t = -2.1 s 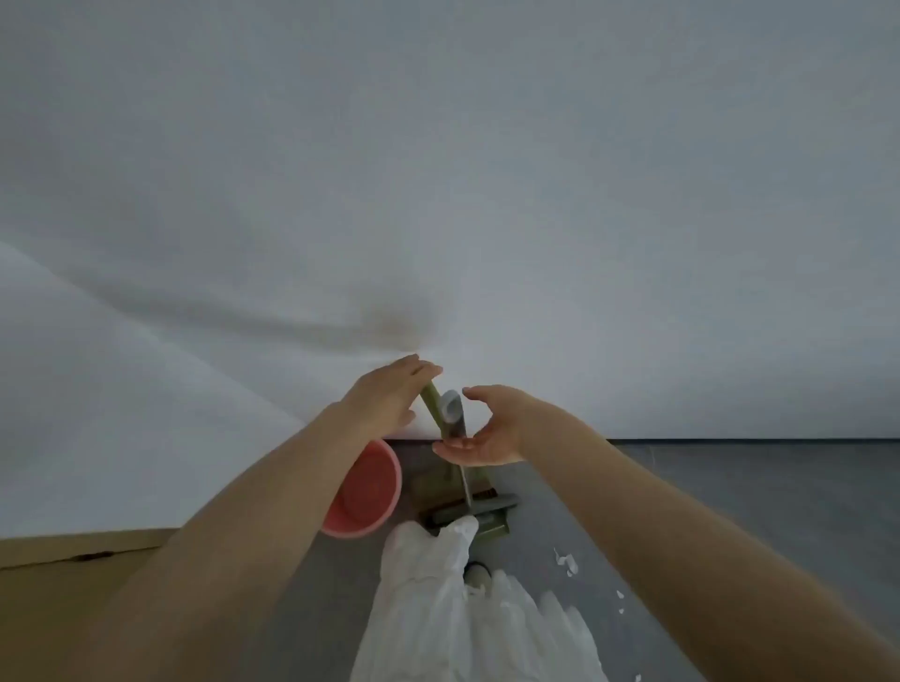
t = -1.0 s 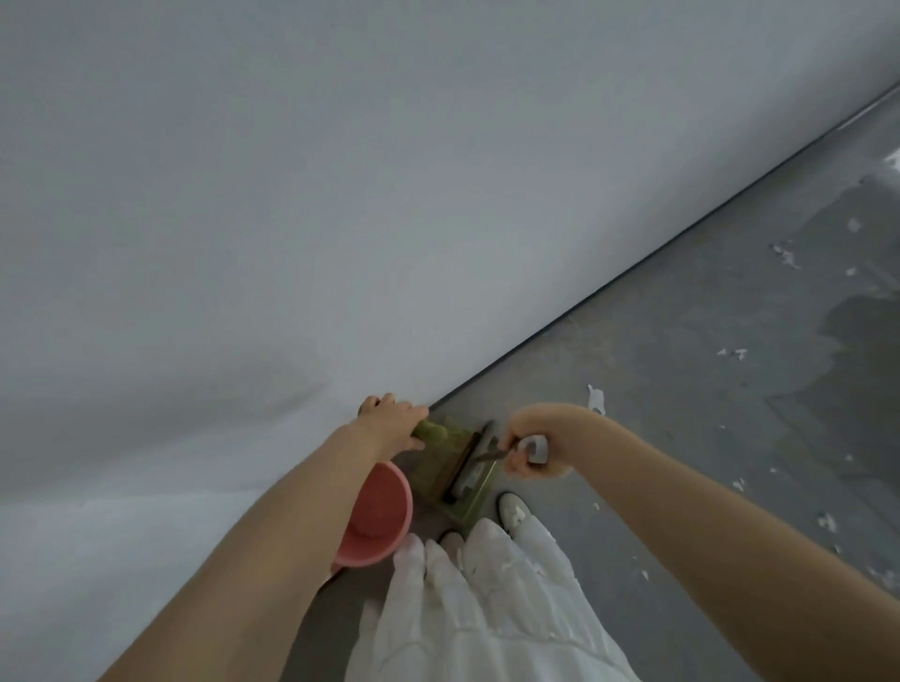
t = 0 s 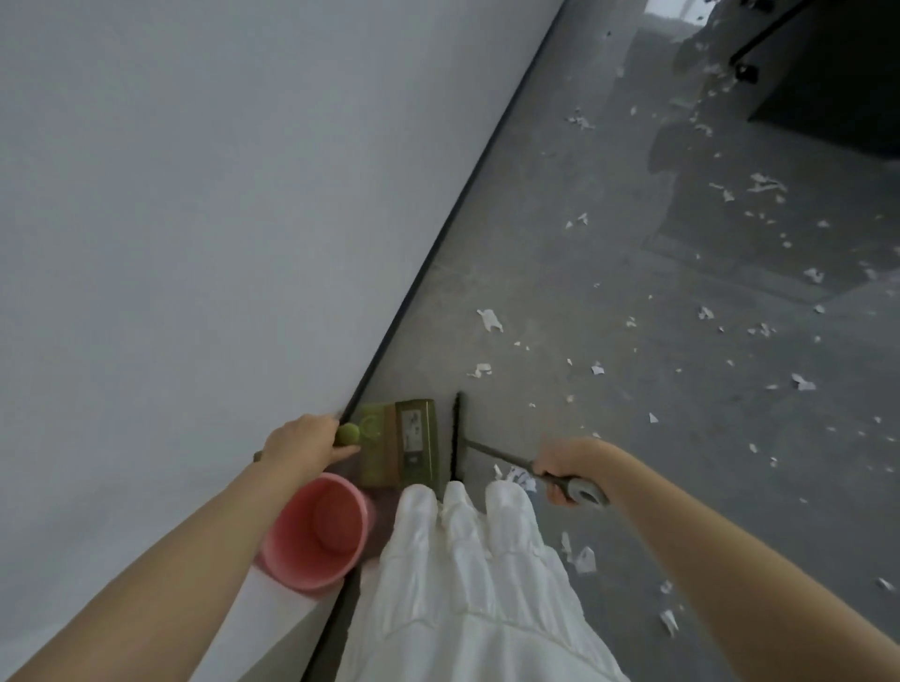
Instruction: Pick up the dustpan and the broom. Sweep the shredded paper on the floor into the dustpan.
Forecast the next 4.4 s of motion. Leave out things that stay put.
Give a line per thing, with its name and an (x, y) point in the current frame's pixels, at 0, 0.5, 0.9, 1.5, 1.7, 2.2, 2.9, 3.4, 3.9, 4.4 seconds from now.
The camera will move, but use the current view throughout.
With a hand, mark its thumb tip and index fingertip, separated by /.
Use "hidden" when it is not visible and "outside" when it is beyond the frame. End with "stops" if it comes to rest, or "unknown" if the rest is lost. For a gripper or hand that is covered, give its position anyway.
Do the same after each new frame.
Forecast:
green long-handled dustpan: (394, 442) (488, 513) (537, 569) (548, 610) (574, 636) (653, 649) outside outside outside outside
gray-handled broom: (501, 456) (617, 556) (705, 630) outside outside outside outside outside outside outside
pile of white paper scraps: (517, 478) (517, 478) (517, 478) (517, 478) (517, 478) outside outside outside outside outside
left hand: (360, 446)/(333, 443) (451, 495)/(420, 506) (496, 535)/(457, 533) (535, 583)/(510, 566) (567, 599)/(535, 590) (636, 622)/(602, 612) outside/(702, 658) outside/(755, 681) outside/(812, 670) (857, 666)/(812, 633)
right hand: (542, 468)/(548, 471) (656, 613)/(656, 630) outside outside outside outside outside outside outside outside

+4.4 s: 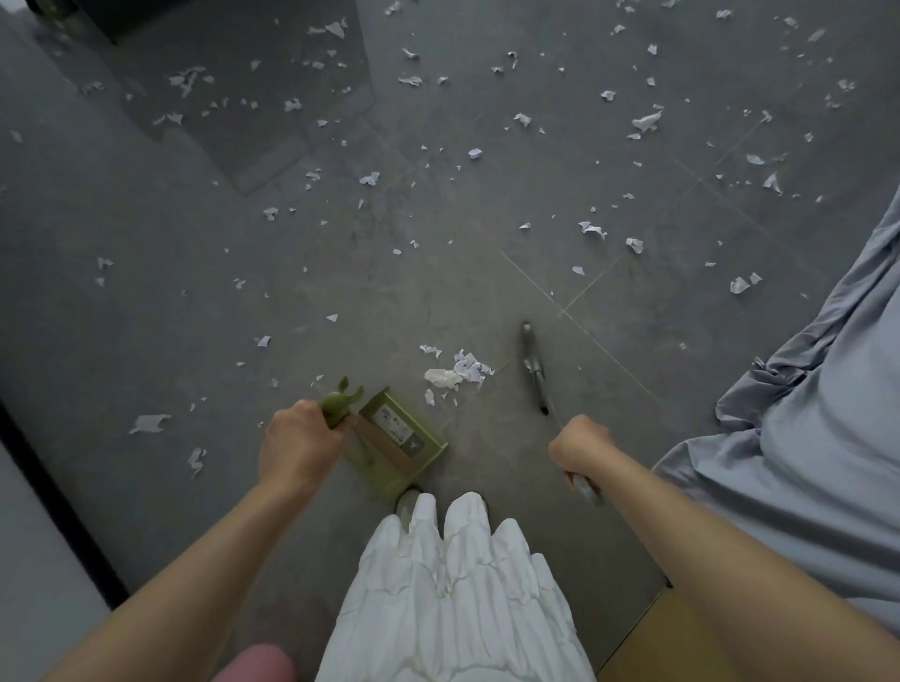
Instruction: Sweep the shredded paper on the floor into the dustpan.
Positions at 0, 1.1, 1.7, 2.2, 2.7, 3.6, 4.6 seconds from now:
green long-handled dustpan: (394, 443) (330, 412) (286, 422) (292, 429) (303, 433) (390, 356) (546, 170)
gray-handled broom: (547, 401) (411, 367) (352, 409) (409, 387) (350, 427) (525, 373) (639, 248)
pile of white paper scraps: (458, 370) (336, 392) (296, 404) (306, 411) (317, 414) (398, 346) (531, 190)
left hand: (349, 411)/(322, 426) (278, 385)/(258, 409) (241, 398)/(217, 424) (251, 419)/(227, 441) (266, 417)/(241, 439) (354, 340)/(333, 358) (489, 135)/(470, 176)
right hand: (566, 450)/(567, 464) (465, 409)/(458, 418) (411, 431)/(411, 421) (454, 438)/(451, 445) (400, 483)/(395, 489) (550, 418)/(544, 425) (637, 260)/(640, 248)

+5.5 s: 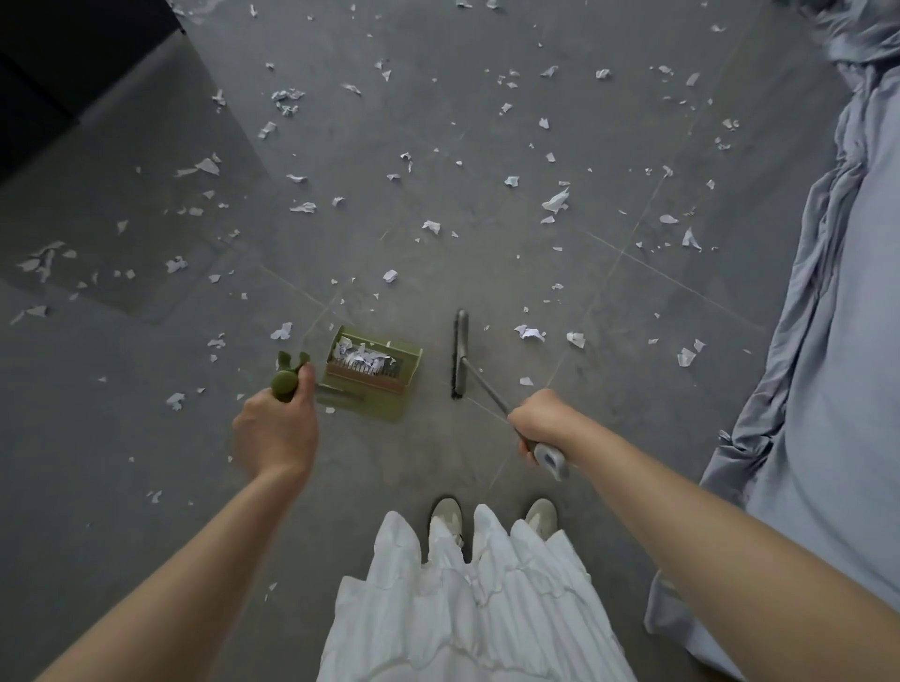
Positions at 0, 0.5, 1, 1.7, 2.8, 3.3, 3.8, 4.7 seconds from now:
green long-handled dustpan: (368, 374) (413, 354) (541, 325) (584, 307) (663, 260) (742, 241) (752, 242) (685, 222)
gray-handled broom: (487, 388) (511, 359) (657, 314) (701, 299) (811, 275) outside outside (787, 198)
pile of white paper scraps: (366, 357) (409, 339) (536, 312) (581, 291) (665, 246) (743, 227) (751, 228) (684, 211)
pile of white paper scraps: (546, 336) (546, 336) (658, 293) (667, 274) (596, 286) stops
left hand: (302, 359)/(298, 410) (348, 344)/(350, 394) (475, 318)/(476, 364) (536, 293)/(528, 332) (624, 232)/(597, 265) (699, 215)/(685, 249) (712, 207)/(679, 241) (642, 185)/(623, 208)
right hand: (530, 426)/(520, 439) (554, 383)/(551, 387) (711, 341)/(702, 361) (763, 317)/(744, 328) (845, 307)/(840, 315) outside outside (808, 219)/(817, 209)

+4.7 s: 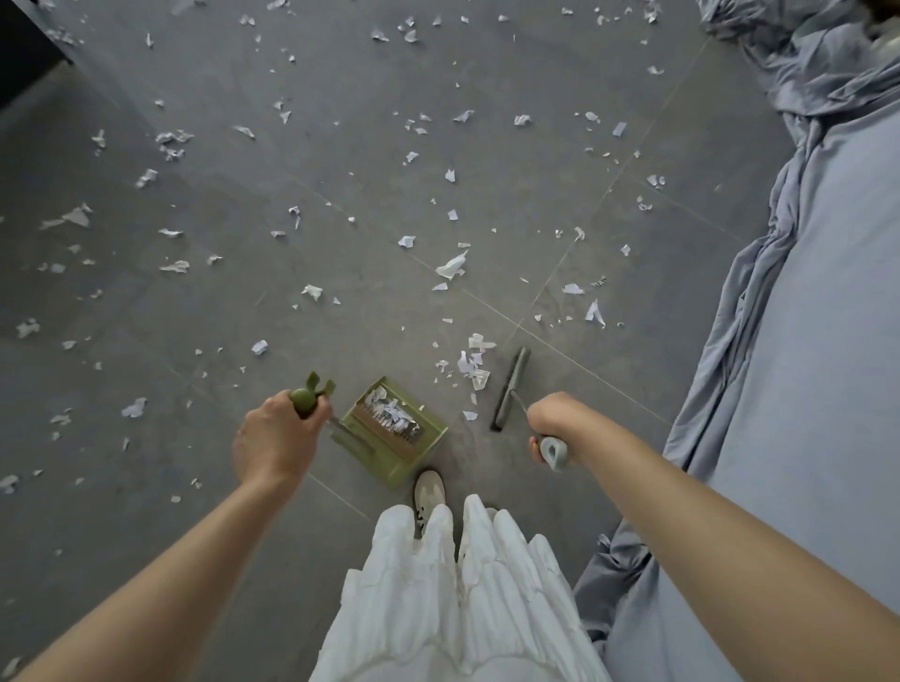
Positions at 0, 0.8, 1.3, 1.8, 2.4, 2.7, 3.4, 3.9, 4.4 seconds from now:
green long-handled dustpan: (390, 430) (353, 386) (401, 340) (457, 329) (433, 336) (408, 351) (410, 350) (451, 263) (460, 200)
gray-handled broom: (519, 402) (475, 350) (604, 325) (661, 288) (562, 252) (517, 265) (494, 278) (569, 197) (563, 205)
pile of white paper scraps: (391, 415) (354, 370) (402, 325) (456, 315) (429, 322) (404, 335) (407, 335) (449, 249) (462, 189)
pile of white paper scraps: (472, 363) (448, 328) (457, 314) (457, 314) (483, 270) (492, 243) (491, 234) (572, 160) (556, 245)
left hand: (322, 393)/(307, 414) (300, 373)/(283, 391) (344, 331)/(330, 348) (396, 320)/(379, 340) (374, 330)/(361, 353) (355, 347)/(338, 370) (355, 355)/(343, 379) (410, 263)/(394, 285) (420, 188)/(400, 205)
right hand: (543, 430)/(542, 428) (509, 378)/(502, 373) (627, 348)/(623, 344) (683, 306)/(677, 304) (590, 273)/(592, 284) (561, 273)/(561, 278) (548, 271)/(543, 293) (609, 209)/(610, 230) (631, 195)/(616, 214)

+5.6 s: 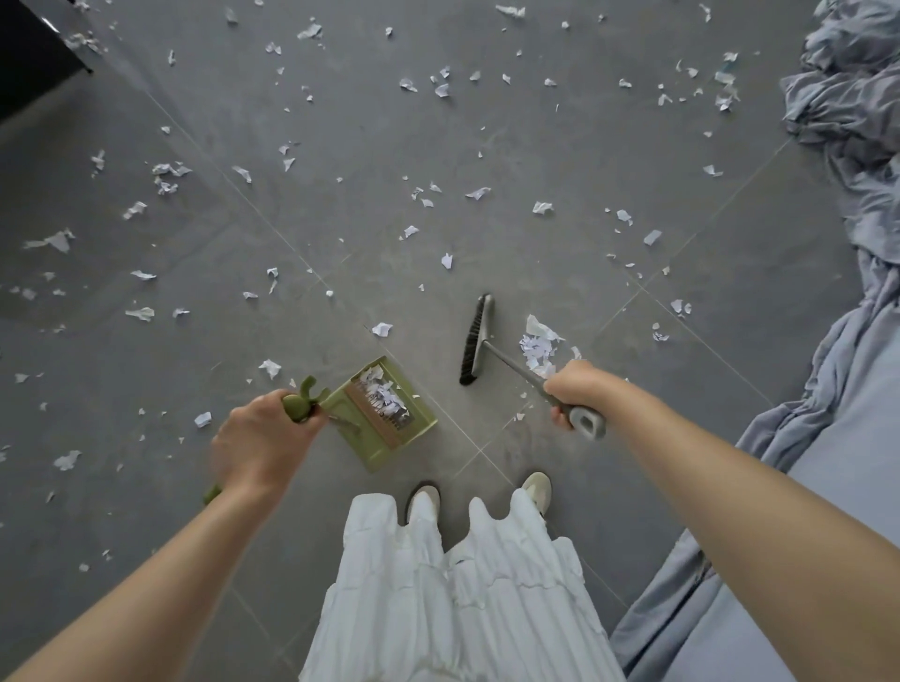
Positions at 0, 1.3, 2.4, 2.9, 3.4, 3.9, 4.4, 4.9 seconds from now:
green long-handled dustpan: (377, 412) (559, 393) (536, 398) (501, 398) (499, 409) (495, 418) (487, 415) (489, 371)
gray-handled broom: (512, 364) (777, 383) (628, 395) (618, 362) (576, 436) (621, 418) (594, 441) (608, 409)
pile of white paper scraps: (384, 397) (570, 379) (542, 378) (505, 378) (505, 390) (503, 400) (495, 399) (500, 358)
pile of white paper scraps: (539, 346) (539, 346) (576, 357) (535, 360) (513, 396) (515, 405) (506, 403) (508, 364)
left hand: (319, 403)/(297, 422) (512, 370)/(490, 373) (491, 380)/(470, 394) (453, 385)/(433, 397) (453, 388)/(431, 400) (435, 405)/(417, 416) (430, 397)/(411, 410) (436, 353)/(416, 369)
right hand: (565, 392)/(555, 391) (820, 412)/(818, 414) (675, 433)/(670, 440) (664, 411)/(661, 418) (635, 485)/(626, 492) (676, 457)/(664, 473) (648, 490)/(644, 499) (675, 456)/(659, 474)

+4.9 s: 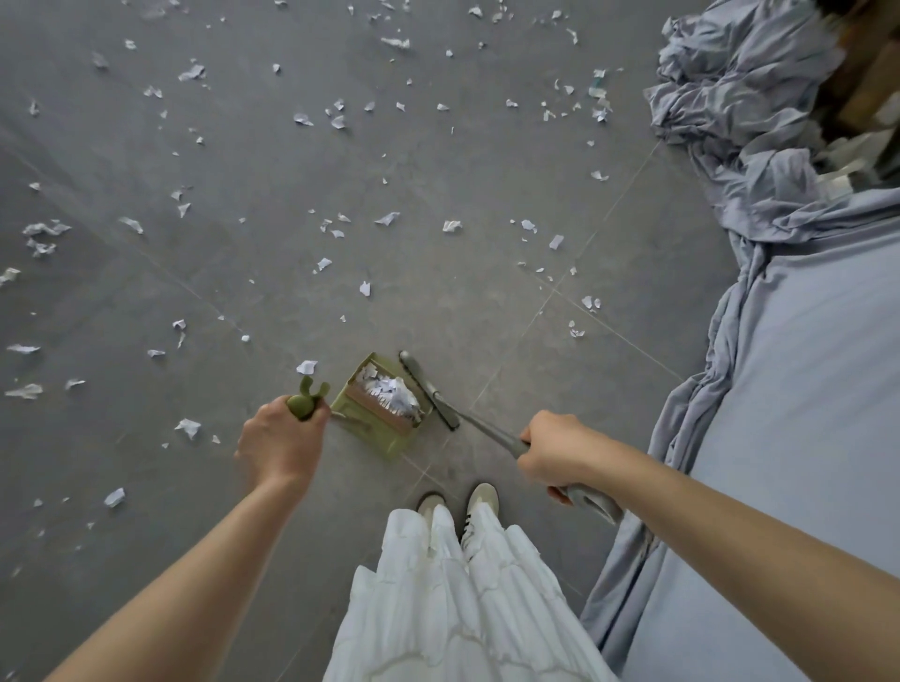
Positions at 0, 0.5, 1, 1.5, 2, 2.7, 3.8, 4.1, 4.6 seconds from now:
green long-handled dustpan: (380, 405) (390, 326) (428, 284) (538, 242) (605, 215) (571, 190) (462, 133) (471, 130) (487, 163)
gray-handled broom: (485, 427) (520, 392) (525, 393) (648, 291) (690, 242) (723, 232) (539, 89) (534, 92) (548, 75)
pile of white paper scraps: (390, 391) (395, 313) (433, 270) (543, 230) (611, 205) (576, 181) (468, 128) (476, 123) (486, 155)
pile of white paper scraps: (398, 395) (401, 320) (431, 282) (527, 250) (588, 226) (558, 205) (465, 155) (472, 149) (483, 173)
left hand: (320, 397)/(304, 416) (331, 319)/(318, 344) (373, 272)/(360, 300) (486, 232)/(466, 251) (550, 198)/(533, 223) (514, 171)/(496, 197) (415, 134)/(403, 146) (433, 136)/(419, 151) (452, 188)/(441, 205)
right hand: (547, 463)/(537, 482) (564, 424)/(556, 437) (583, 419)/(578, 419) (709, 302)/(693, 314) (731, 267)/(717, 273) (738, 244)/(742, 242) (580, 95)/(575, 94) (579, 87)/(577, 92) (579, 65)/(581, 81)

